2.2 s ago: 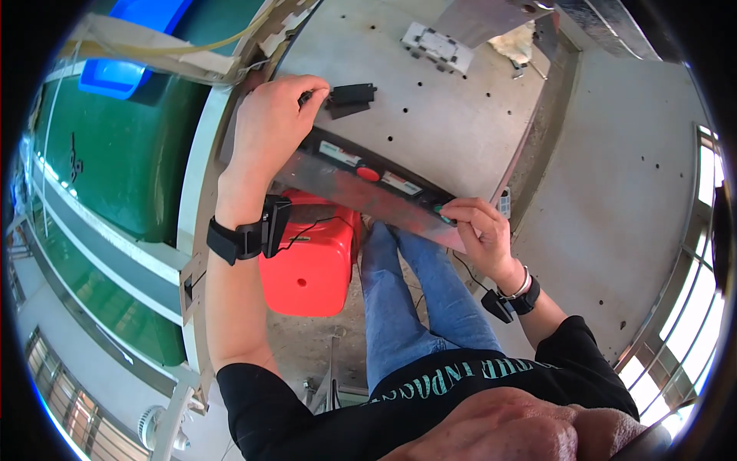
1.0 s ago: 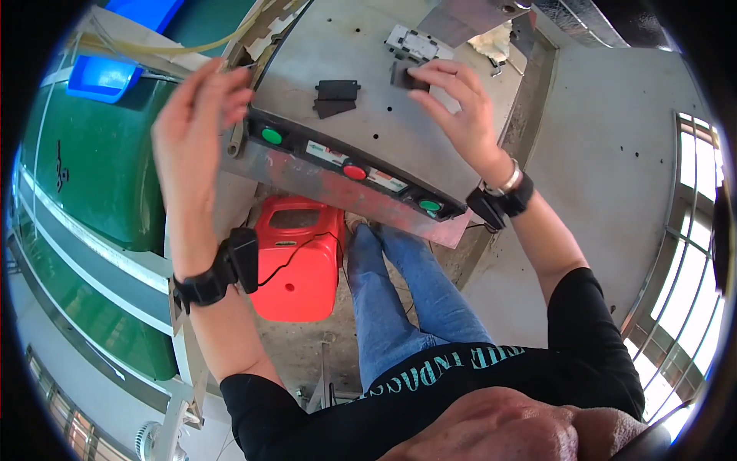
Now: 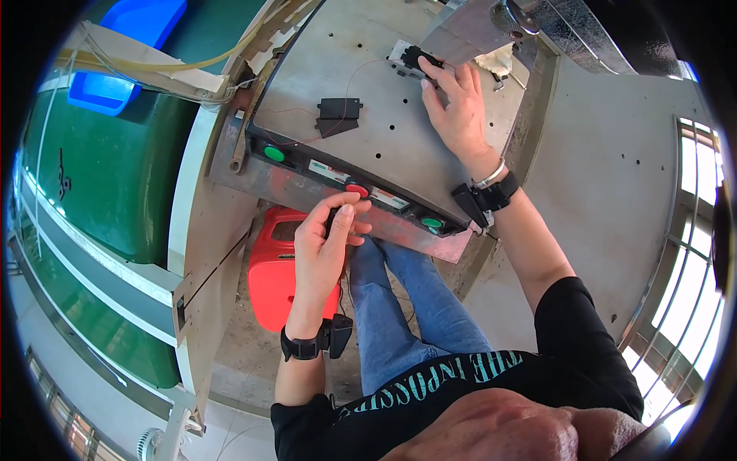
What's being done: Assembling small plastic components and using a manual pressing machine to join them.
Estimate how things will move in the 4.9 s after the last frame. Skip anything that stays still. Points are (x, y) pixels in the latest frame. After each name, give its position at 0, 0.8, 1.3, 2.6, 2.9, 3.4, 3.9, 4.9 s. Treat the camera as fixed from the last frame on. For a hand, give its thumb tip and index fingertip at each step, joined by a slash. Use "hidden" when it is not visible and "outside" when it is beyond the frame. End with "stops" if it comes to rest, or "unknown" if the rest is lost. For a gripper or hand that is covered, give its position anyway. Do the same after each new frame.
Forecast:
black plastic housing with thin wire: (418, 58) (418, 62) hidden (369, 76) (319, 93) stops
black plastic housing with thin wire: (332, 219) (355, 240) (371, 254) (442, 88) (417, 60) (417, 59) (413, 59) hidden
left hand: (347, 204)/(357, 193) (273, 164)/(279, 158) (344, 193)/(380, 178) (325, 82)/(317, 84) (277, 130)/(270, 126) (335, 220)/(334, 213) (349, 225)/(347, 219) (321, 111)/(320, 105)
right hand: (426, 81)/(422, 61) (462, 194)/(449, 183) (404, 244)/(386, 229) (458, 108)/(448, 85) (436, 80)/(426, 59) (430, 78)/(422, 59) (434, 83)/(424, 62) (468, 197)/(453, 183)

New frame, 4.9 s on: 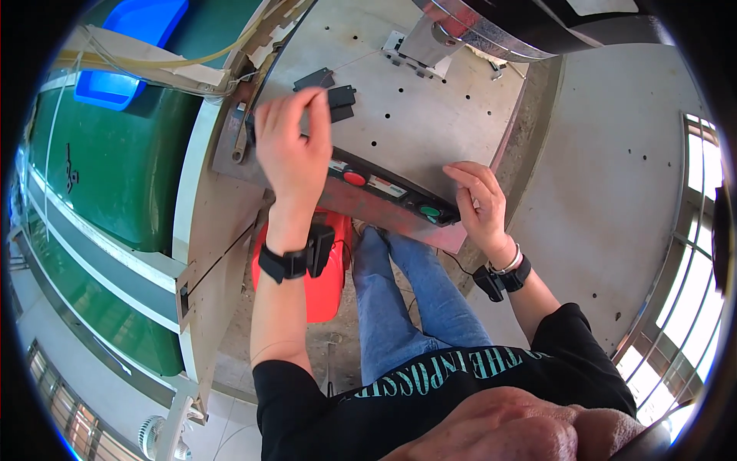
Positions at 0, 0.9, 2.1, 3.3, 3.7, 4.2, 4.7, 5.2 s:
stack of black plastic housings with wires: (341, 103) (341, 103) (338, 106) (353, 294) (353, 325) (351, 312) (359, 300) (366, 291)
left hand: (316, 101)/(315, 96) (301, 70)/(303, 71) (322, 97)/(320, 75) (340, 315)/(324, 290) (371, 326)/(333, 310) (363, 312)/(341, 295) (369, 294)/(355, 278) (372, 289)/(364, 272)
right hand: (466, 185)/(450, 171) (455, 181)/(439, 166) (357, 119)/(353, 75) (368, 300)/(361, 273) (359, 325)/(362, 322) (346, 313)/(347, 312) (357, 298)/(358, 301) (364, 293)/(364, 292)

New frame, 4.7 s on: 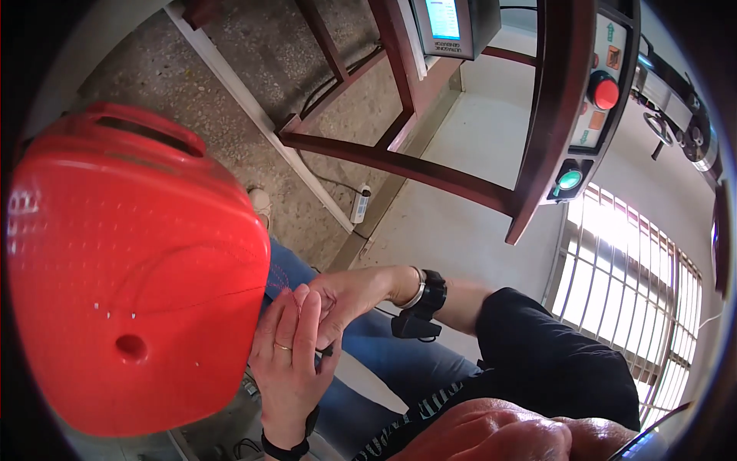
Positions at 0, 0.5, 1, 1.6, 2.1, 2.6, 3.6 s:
stack of black plastic housings with wires: (322, 352) (322, 326) (321, 323) (330, 319) (329, 343) (302, 346) (323, 353)
left hand: (320, 332)/(313, 296) (316, 318)/(314, 281) (316, 318)/(318, 278) (339, 312)/(330, 286) (339, 337)/(322, 320) (317, 340)/(291, 325) (333, 342)/(309, 334)
right hand: (316, 348)/(303, 352) (317, 331)/(299, 327) (316, 327)/(298, 323) (382, 89)/(369, 80) outside outside outside

